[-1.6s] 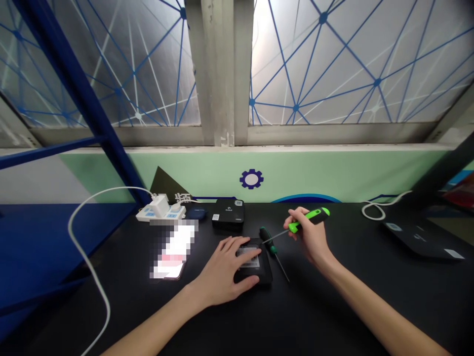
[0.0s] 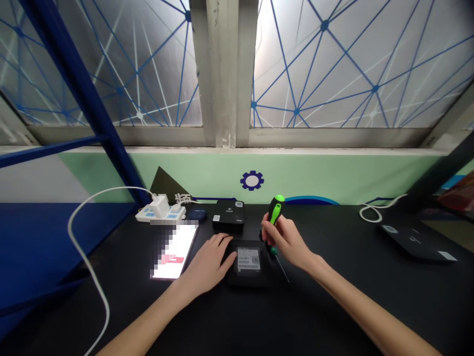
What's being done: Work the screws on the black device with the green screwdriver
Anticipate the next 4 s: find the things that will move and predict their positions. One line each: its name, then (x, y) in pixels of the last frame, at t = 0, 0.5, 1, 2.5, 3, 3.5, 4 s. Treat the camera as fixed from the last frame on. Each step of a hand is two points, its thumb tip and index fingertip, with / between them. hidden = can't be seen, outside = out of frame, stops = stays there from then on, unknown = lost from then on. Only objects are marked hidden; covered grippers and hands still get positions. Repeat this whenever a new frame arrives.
bright green and black screwdriver: (273, 216) (273, 218) (275, 217) (267, 230) (264, 235) (249, 239) (268, 238)
left hand: (236, 252)/(237, 240) (236, 253)/(238, 239) (236, 253)/(238, 240) (236, 251)/(239, 240) (236, 252)/(239, 240) (236, 253)/(232, 249) (238, 263)/(230, 250)
right hand: (264, 224)/(263, 229) (265, 225)/(262, 232) (266, 226)/(263, 233) (260, 234)/(256, 239) (254, 244)/(248, 248) (241, 256)/(237, 253) (258, 255)/(254, 252)

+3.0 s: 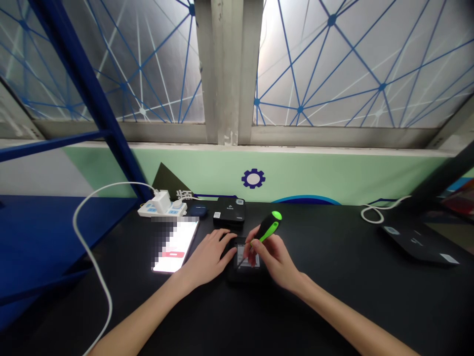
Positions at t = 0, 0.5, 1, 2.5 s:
bright green and black screwdriver: (264, 232) (249, 235) (268, 235) (271, 227)
left hand: (236, 248)/(239, 237) (236, 249)/(232, 245) (238, 259)/(230, 246) (241, 258)/(233, 238)
right hand: (253, 240)/(248, 244) (241, 252)/(237, 249) (258, 251)/(254, 248) (264, 240)/(261, 238)

